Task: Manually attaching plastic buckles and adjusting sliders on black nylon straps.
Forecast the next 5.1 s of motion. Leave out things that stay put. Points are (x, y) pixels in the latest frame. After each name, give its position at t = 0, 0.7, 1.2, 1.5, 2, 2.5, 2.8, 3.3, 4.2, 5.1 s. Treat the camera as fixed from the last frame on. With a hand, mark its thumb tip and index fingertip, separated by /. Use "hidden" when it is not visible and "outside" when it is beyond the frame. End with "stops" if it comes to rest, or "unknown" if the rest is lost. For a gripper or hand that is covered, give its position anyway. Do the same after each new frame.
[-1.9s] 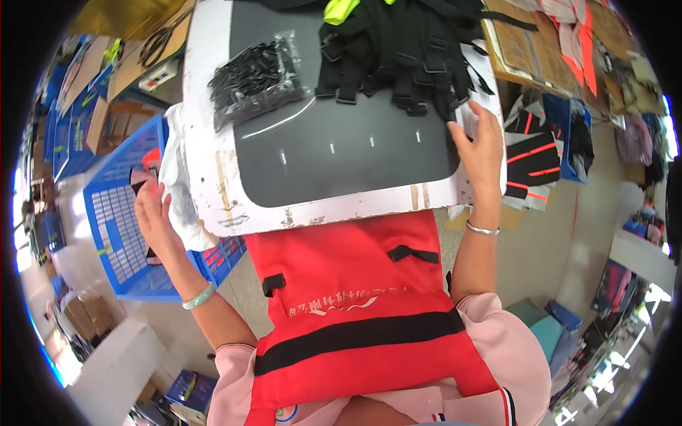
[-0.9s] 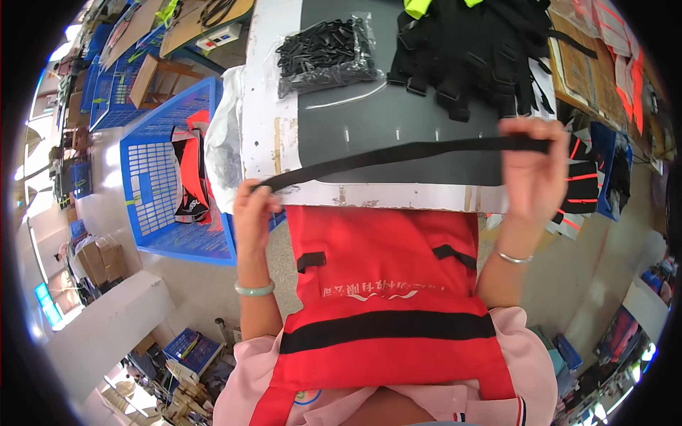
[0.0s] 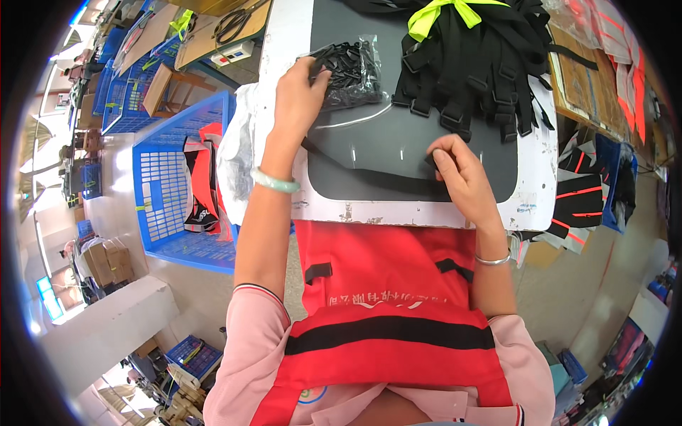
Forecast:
black nylon strap with slider: (373, 179) (385, 187) (388, 194) (387, 193) (404, 193) (395, 194) (374, 226) (381, 242) (388, 238) (434, 161)
small black plastic buckle loop: hidden (394, 138) (400, 153) (404, 166) (411, 158) hidden hidden hidden hidden hidden
left hand: (328, 73)/(320, 68) (389, 141)/(386, 141) (394, 155)/(398, 149) (398, 161)/(404, 155) (409, 166)/(408, 163) (395, 153)/(390, 150) (308, 108)/(352, 111) (315, 123)/(366, 119) (415, 174)/(400, 116) (393, 180)/(384, 159)
right hand: (439, 153)/(436, 155) (404, 139)/(401, 124) (408, 159)/(395, 130) (407, 162)/(394, 132) (412, 145)/(411, 141) (402, 156)/(402, 147) (407, 175)/(404, 186) (380, 174)/(377, 185) (409, 148)/(389, 140) (553, 125)/(540, 121)

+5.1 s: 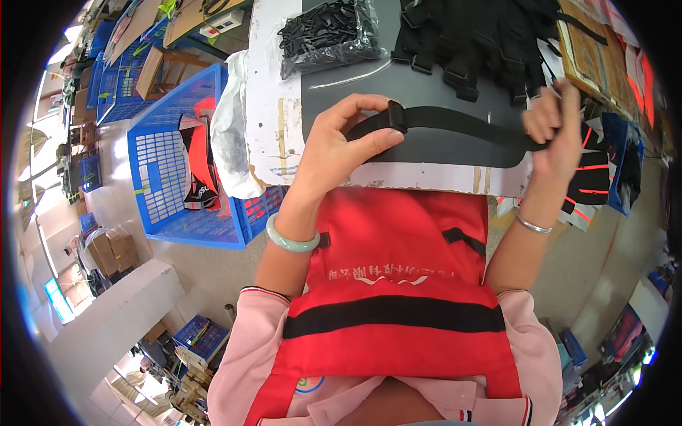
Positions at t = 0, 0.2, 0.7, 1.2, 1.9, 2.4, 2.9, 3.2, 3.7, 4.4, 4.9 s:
black nylon strap with slider: (442, 118) (424, 121) (425, 138) (418, 143) (396, 176) (219, 145) (195, 135) hidden hidden hidden hidden
black nylon strap with slider: hidden hidden hidden hidden hidden hidden hidden (469, 73) (458, 68) (423, 101) (397, 120)
left hand: (397, 138)/(386, 116) (405, 139)/(396, 115) (405, 156)/(402, 127) (401, 155)/(398, 130) (399, 128)/(397, 134) (84, 199)/(87, 172) (155, 143)/(162, 146) (214, 117)/(214, 117) (452, 67)/(444, 56) (301, 136)/(300, 131) (315, 36)/(317, 30)
right hand: (571, 90)/(557, 84) (437, 104)/(445, 121) (456, 108)/(453, 124) (435, 127)/(448, 139) (405, 117)/(411, 122) (429, 127)/(434, 94) (471, 97)/(472, 83) (465, 85)/(478, 73) (462, 76)/(469, 69) (606, 99)/(600, 85) (541, 84)/(518, 70)

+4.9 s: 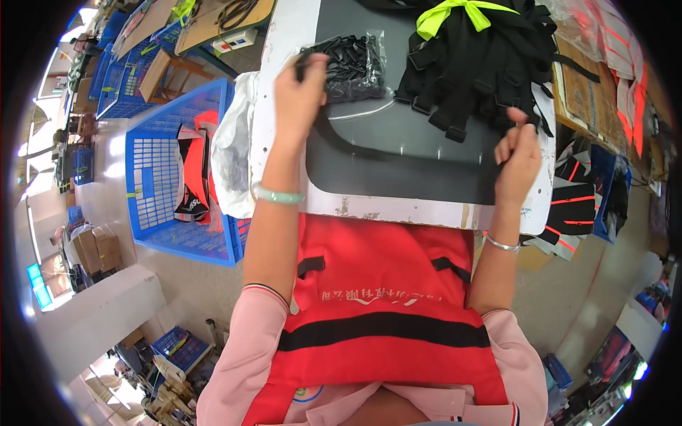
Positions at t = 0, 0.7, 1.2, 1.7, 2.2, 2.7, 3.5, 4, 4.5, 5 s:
black nylon strap with slider: (394, 159) (392, 205) (394, 235) (395, 239) (392, 240) (392, 246) (397, 242) (397, 239) (441, 154) (402, 166)
small black plastic buckle loop: hidden (371, 119) (376, 140) (380, 147) (389, 160) (394, 154) hidden hidden hidden hidden
left hand: (324, 70)/(327, 64) (365, 119)/(366, 120) (366, 137)/(370, 135) (375, 144)/(383, 144) (388, 162)/(385, 160) (393, 160)/(391, 157) (345, 130)/(390, 135) (413, 184)/(400, 146) (386, 177)/(384, 155) (386, 182)/(384, 152)
right hand: (529, 127)/(509, 113) (414, 125)/(413, 126) (394, 151)/(394, 145) (393, 153)/(396, 154) (404, 164)/(405, 165) (408, 147)/(409, 148) (398, 169)/(397, 178) (407, 154)/(395, 145) (582, 147)/(575, 144) (418, 163)/(430, 176)

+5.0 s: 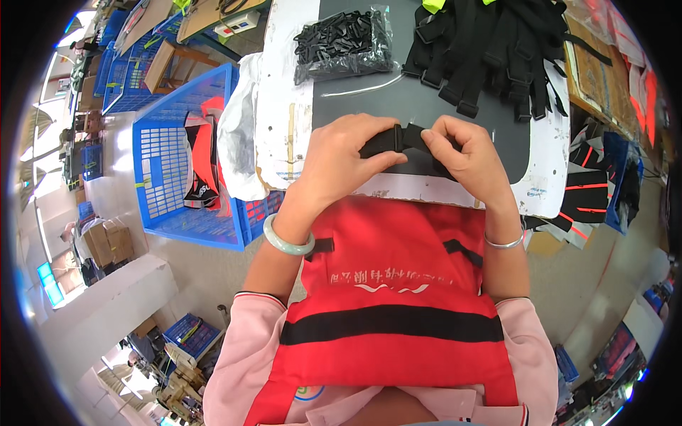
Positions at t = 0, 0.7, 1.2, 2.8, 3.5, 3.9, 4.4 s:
black nylon strap with slider: (410, 138) (400, 156) (189, 147) hidden hidden hidden hidden
black nylon strap with slider: hidden hidden hidden (444, 139) (393, 142) (397, 135) (404, 154)
left hand: (394, 156)/(391, 124) (383, 146)/(379, 152) (94, 184)/(101, 166) (371, 174)/(373, 171) (334, 48)/(332, 40) (334, 55)/(340, 40) (385, 117)/(388, 108)
right hand: (427, 135)/(440, 150) (386, 169)/(389, 138) (457, 113)/(461, 89) (499, 101)/(471, 105) (483, 109)/(463, 120) (478, 106)/(459, 115) (417, 104)/(420, 112)

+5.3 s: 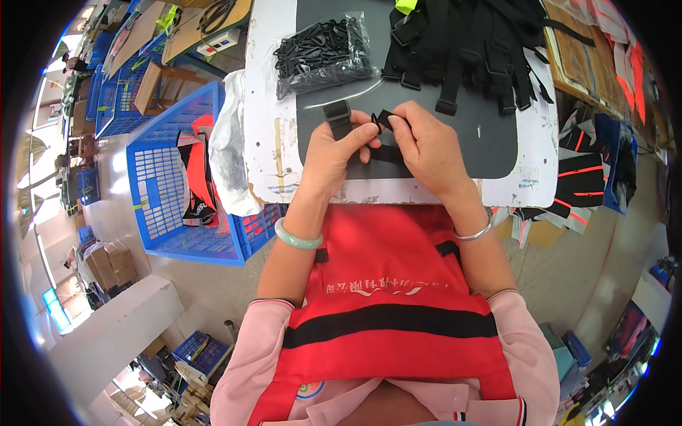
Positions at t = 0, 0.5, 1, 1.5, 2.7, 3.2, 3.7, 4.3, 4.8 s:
black nylon strap with slider: (388, 155) (388, 163) (392, 168) (396, 171) (389, 215) (430, 132) (396, 156) (397, 183) (286, 130)
small black plastic buckle loop: (376, 121) (385, 130) (393, 136) (399, 131) hidden hidden hidden hidden hidden
left hand: (374, 126)/(373, 123) (380, 136)/(379, 126) (391, 145)/(389, 134) (395, 137)/(395, 137) (406, 152)/(398, 127) (370, 156)/(367, 141) (396, 171)/(384, 145) (395, 155)/(381, 147) (150, 158)/(159, 144)
right hand: (398, 121)/(402, 120) (399, 133)/(406, 136) (404, 137)/(409, 141) (401, 137)/(410, 129) (412, 128)/(392, 116) (579, 122)/(573, 109) (404, 140)/(417, 150) (402, 131)/(398, 137) (405, 144)/(410, 116)

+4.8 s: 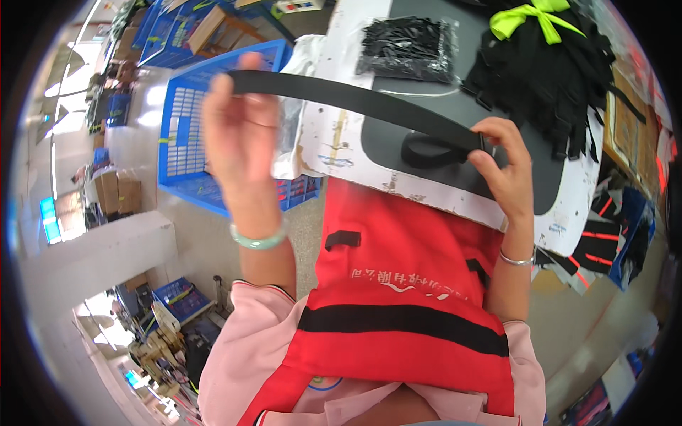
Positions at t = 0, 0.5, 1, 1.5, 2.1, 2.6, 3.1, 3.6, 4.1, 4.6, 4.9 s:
black nylon strap with slider: (373, 103) (236, 99) hidden hidden hidden hidden hidden hidden hidden hidden hidden
black nylon strap with slider: hidden (520, 116) (512, 111) (486, 162) (442, 148) (448, 146) (431, 188) (429, 194) (427, 200) (427, 202) (425, 207)
small black plastic buckle loop: hidden hidden hidden hidden hidden hidden (440, 128) (441, 129) (440, 131) (447, 147) (452, 157)
left hand: (216, 84)/(232, 72) (187, 91)/(194, 90) (484, 116)/(481, 103) (439, 169)/(443, 175) (377, 40)/(376, 45) (399, 56)/(398, 45) (435, 122)/(438, 112) (437, 127)/(437, 121) (436, 135)/(438, 122) (446, 154)/(447, 140) (450, 156)/(450, 156)
right hand: (470, 155)/(481, 131) (529, 129)/(541, 122) (514, 125)/(522, 115) (522, 139)/(499, 133) (541, 134)/(510, 138) (508, 131)/(497, 141) (467, 137)/(472, 138) (455, 140)/(462, 138) (459, 141)/(462, 141) (457, 154)/(459, 159) (462, 147)/(464, 152)

